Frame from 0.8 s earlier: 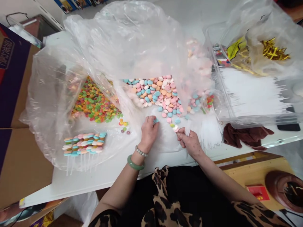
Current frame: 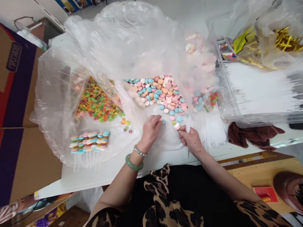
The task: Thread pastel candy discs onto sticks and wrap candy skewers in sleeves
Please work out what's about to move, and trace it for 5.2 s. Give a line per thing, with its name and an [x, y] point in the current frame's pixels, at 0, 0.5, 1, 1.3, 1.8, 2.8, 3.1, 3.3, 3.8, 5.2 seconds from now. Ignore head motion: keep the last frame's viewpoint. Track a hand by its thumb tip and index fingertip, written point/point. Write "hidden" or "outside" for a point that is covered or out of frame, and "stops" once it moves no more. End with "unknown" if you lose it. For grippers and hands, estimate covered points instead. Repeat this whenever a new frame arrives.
candy skewer on a white stick: [177, 125] [174, 126] [164, 129] [164, 130] [162, 126] [159, 129] [157, 130] [149, 137] [149, 140] [190, 123]
small bunch of white sticks: [188, 127] [186, 128] [174, 133] [171, 134] [168, 127] [170, 130] [168, 131] [161, 138] [158, 142] [202, 133]
blue candy disc: [164, 122] [159, 122] [154, 122] [155, 124] [155, 125] [156, 128] [154, 129] [144, 135] [145, 140] [189, 121]
purple gummy ring: [130, 131] [130, 131] [130, 131] [130, 131] [130, 131] [134, 134] [135, 135] [136, 135] [163, 130] hidden
green gummy ring: [125, 130] [125, 130] [125, 130] [125, 130] [125, 130] hidden hidden hidden [142, 140] hidden
left hand: [160, 120]/[161, 117] [161, 123]/[164, 118] [153, 120]/[153, 119] [155, 121]/[156, 120] [159, 125]/[163, 125] [125, 129]/[127, 127] [124, 130]/[125, 131] [133, 134]/[133, 136] [142, 139]/[141, 139] [182, 120]/[184, 120]
right hand: [178, 130]/[179, 131] [177, 131]/[177, 132] [169, 134]/[168, 137] [170, 134]/[167, 137] [165, 128]/[166, 132] [161, 133]/[164, 134] [161, 135]/[163, 137] [155, 140]/[156, 142] [155, 143]/[152, 145] [192, 130]/[191, 130]

